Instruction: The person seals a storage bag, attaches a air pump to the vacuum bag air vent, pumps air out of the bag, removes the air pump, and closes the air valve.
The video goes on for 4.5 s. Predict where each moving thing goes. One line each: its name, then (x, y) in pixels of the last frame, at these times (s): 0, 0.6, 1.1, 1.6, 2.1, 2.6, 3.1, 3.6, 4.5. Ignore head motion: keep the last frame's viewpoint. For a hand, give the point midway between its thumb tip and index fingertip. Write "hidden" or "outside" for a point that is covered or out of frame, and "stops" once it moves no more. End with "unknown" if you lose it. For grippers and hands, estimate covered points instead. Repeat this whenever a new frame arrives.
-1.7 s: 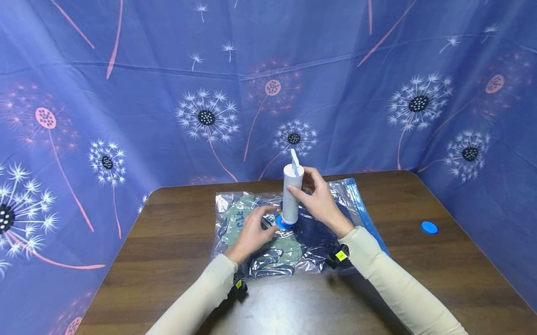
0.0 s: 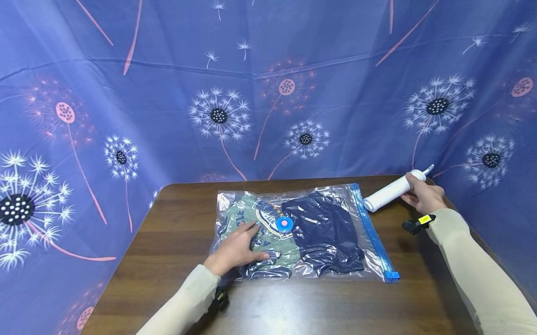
round blue valve cap: (445, 235) (445, 235) (445, 235) (445, 235) (445, 235) (440, 233) (437, 237) (428, 233) (330, 233)
right hand: (418, 178) (417, 184) (416, 186) (414, 188) (432, 191) (441, 228) (449, 238) (435, 235) (334, 232)

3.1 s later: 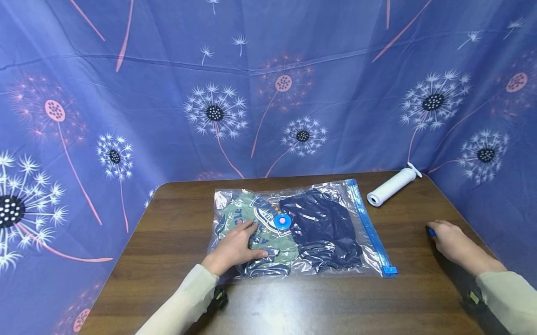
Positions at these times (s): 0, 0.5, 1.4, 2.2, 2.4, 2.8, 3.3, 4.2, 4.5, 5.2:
round blue valve cap: (435, 232) (427, 228) (330, 230) (290, 224) (284, 223) (281, 223) stops
right hand: (445, 232) (432, 230) (332, 229) (292, 226) (289, 226) (284, 224) stops

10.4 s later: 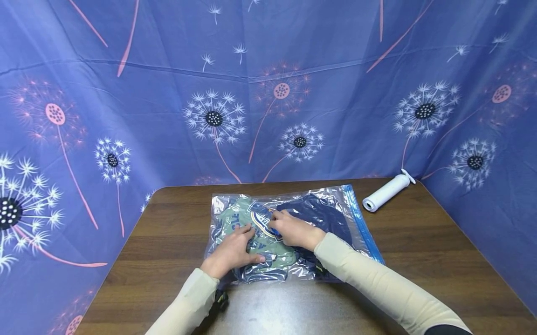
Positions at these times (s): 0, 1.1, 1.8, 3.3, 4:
round blue valve cap: (277, 230) (279, 230) (278, 227) (279, 227) (281, 204)
right hand: (281, 233) (284, 234) (283, 230) (282, 231) (297, 241)

